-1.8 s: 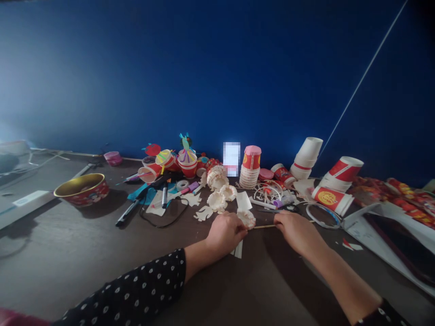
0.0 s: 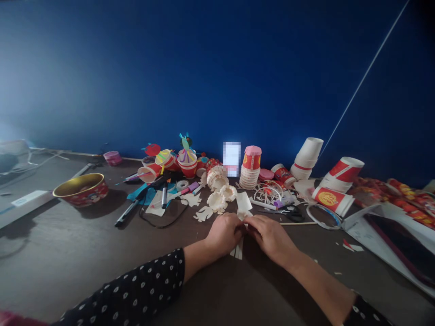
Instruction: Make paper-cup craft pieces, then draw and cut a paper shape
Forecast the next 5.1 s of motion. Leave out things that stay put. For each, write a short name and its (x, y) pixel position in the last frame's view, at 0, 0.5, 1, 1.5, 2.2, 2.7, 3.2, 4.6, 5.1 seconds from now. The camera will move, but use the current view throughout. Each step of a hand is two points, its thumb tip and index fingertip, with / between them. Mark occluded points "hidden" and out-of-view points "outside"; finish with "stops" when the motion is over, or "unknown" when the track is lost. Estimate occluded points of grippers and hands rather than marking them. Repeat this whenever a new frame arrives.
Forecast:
thin wooden stick: (284, 224) (284, 224) (282, 224) (282, 227) (281, 233) (283, 234) (283, 233) (280, 239) (280, 239)
left hand: (238, 231)/(243, 232) (239, 229)/(244, 232) (241, 230)/(242, 231) (238, 239)/(244, 233) (258, 253)/(254, 238) (250, 251)/(249, 241) (247, 241)/(248, 242) stops
right hand: (251, 228)/(240, 224) (250, 226)/(239, 222) (265, 217)/(258, 214) (274, 226)/(273, 231) (269, 230)/(270, 235) (270, 232)/(271, 236) (272, 230)/(272, 235) (268, 238)/(269, 244) (269, 241)/(268, 248)

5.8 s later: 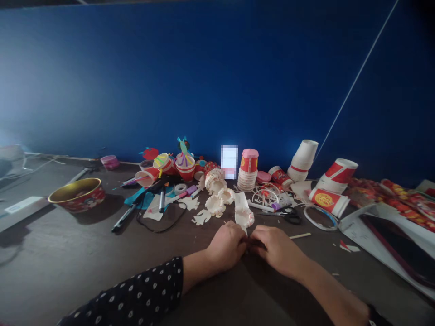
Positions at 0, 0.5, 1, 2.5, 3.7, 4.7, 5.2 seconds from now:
right hand: (253, 246)/(254, 250) (255, 245)/(254, 252) (255, 244)/(254, 249) (255, 244)/(256, 254) (258, 250)/(256, 258) (262, 248)/(252, 253) (253, 243)/(253, 252)

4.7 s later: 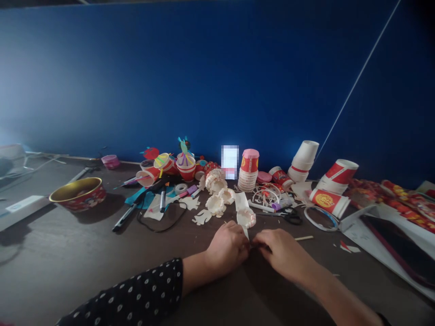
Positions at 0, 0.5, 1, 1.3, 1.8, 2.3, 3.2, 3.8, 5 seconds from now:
left hand: (244, 247)/(245, 251) (241, 249)/(246, 251) (242, 251)/(244, 255) (241, 247)/(245, 253) (242, 248)/(244, 250) (242, 246)/(247, 251) (234, 243)/(243, 239) (239, 237)/(243, 239) (235, 240)/(243, 235)
right hand: (263, 249)/(253, 253) (253, 243)/(253, 252) (254, 243)/(254, 254) (254, 244)/(254, 255) (256, 242)/(255, 253) (258, 244)/(255, 255) (259, 248)/(250, 253) (256, 245)/(248, 246) (257, 246)/(248, 245)

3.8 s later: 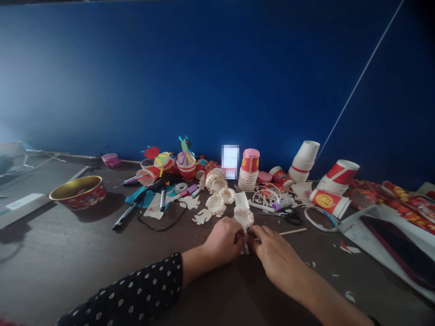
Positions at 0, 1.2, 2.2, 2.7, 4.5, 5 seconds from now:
right hand: (256, 244)/(248, 246) (257, 246)/(248, 245) (259, 242)/(248, 241) (257, 244)/(247, 243) (268, 245)/(249, 232) (261, 235)/(249, 232)

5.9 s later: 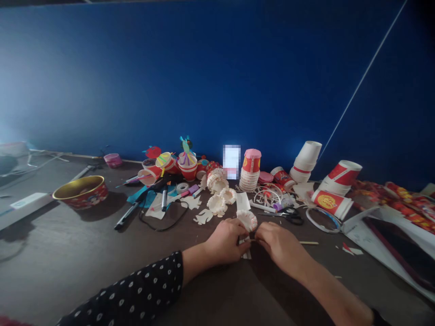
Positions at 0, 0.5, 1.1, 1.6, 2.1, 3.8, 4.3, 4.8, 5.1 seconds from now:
thin wooden stick: (281, 242) (282, 250) (288, 244) (284, 253) stops
left hand: (247, 245)/(248, 244) (247, 246)/(248, 246) (250, 250)/(248, 243) (249, 256)/(250, 253) (246, 254)/(249, 255) (247, 258)/(249, 256) (248, 255)/(250, 255) stops
right hand: (260, 237)/(256, 245) (265, 248)/(264, 258) (265, 240)/(262, 247) (262, 252)/(259, 257) (263, 254)/(258, 259) (267, 258)/(256, 265) (268, 257)/(252, 261) (268, 260)/(255, 266) (264, 259)/(255, 266)

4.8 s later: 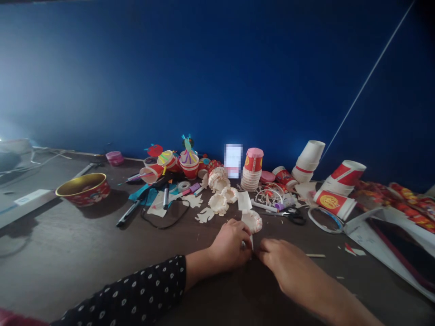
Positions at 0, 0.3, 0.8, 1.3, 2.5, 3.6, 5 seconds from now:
thin wooden stick: (286, 254) (286, 253) (285, 251) (285, 249) (285, 247) (283, 245) (281, 241)
left hand: (249, 253)/(251, 255) (247, 251)/(251, 252) (247, 248)/(251, 252) (243, 242)/(251, 243) (241, 244)/(248, 240) (250, 242)/(248, 248) (239, 237)/(249, 236)
right hand: (270, 259)/(256, 265) (265, 258)/(256, 265) (264, 257)/(254, 259) (261, 253)/(252, 252) (264, 254)/(252, 251) (262, 249)/(253, 247) (270, 246)/(260, 245)

